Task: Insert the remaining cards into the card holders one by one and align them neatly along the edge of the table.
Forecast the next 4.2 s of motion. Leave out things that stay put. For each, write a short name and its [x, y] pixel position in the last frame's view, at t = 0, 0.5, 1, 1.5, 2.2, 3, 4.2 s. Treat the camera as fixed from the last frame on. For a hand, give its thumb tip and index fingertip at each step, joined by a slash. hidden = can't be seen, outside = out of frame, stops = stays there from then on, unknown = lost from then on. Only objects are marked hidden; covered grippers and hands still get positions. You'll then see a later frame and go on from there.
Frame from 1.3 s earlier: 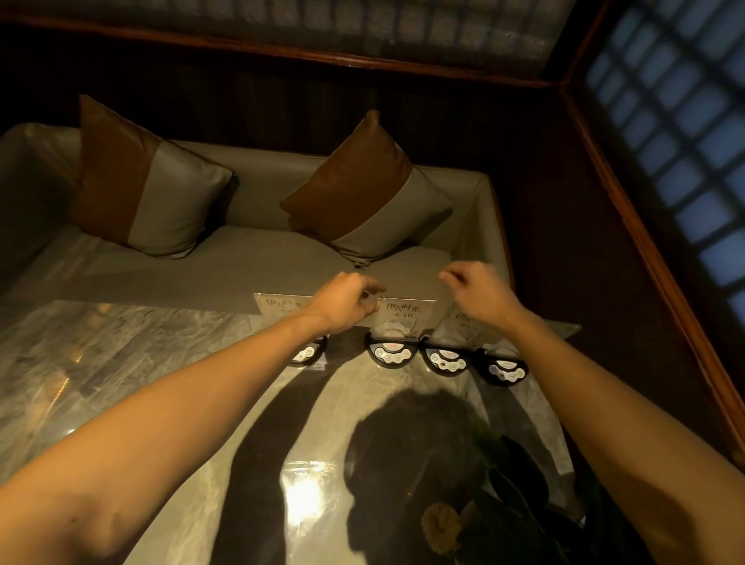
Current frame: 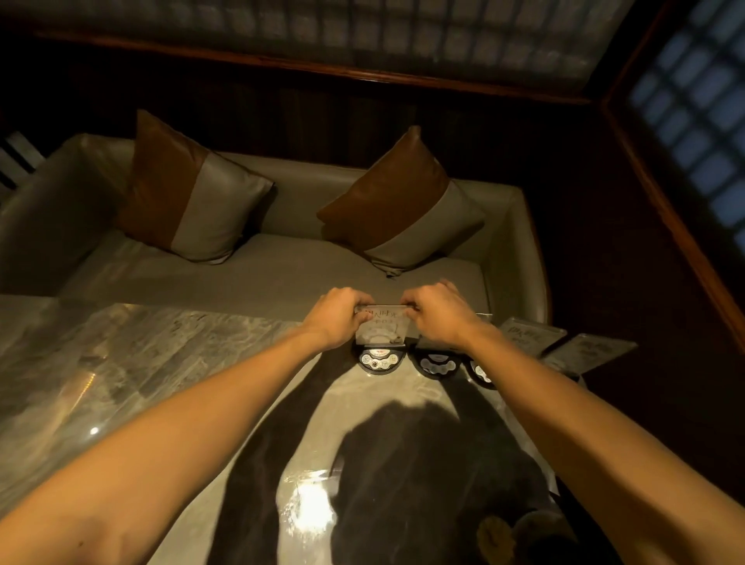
clear card holder with black base: [381, 338] [390, 334] [394, 336] [404, 335] stops
clear card holder with black base: [440, 348] [440, 348] [440, 348] [448, 341] [449, 343] [451, 344] [456, 351]
clear card holder with black base: [514, 346] [514, 346] [514, 346] [519, 352] [520, 353] [522, 354] [531, 354]
left hand: [370, 314]/[374, 310] [381, 309]/[382, 302] [401, 317]/[397, 291] [457, 317]/[468, 312] [458, 317]/[469, 311] [456, 318]/[468, 308] [528, 330]/[531, 323]
right hand: [410, 308]/[401, 310] [417, 307]/[409, 310] [517, 301]/[517, 282] [548, 336]/[536, 334] [548, 335]/[533, 330] [548, 337]/[534, 332] [611, 351]/[598, 341]

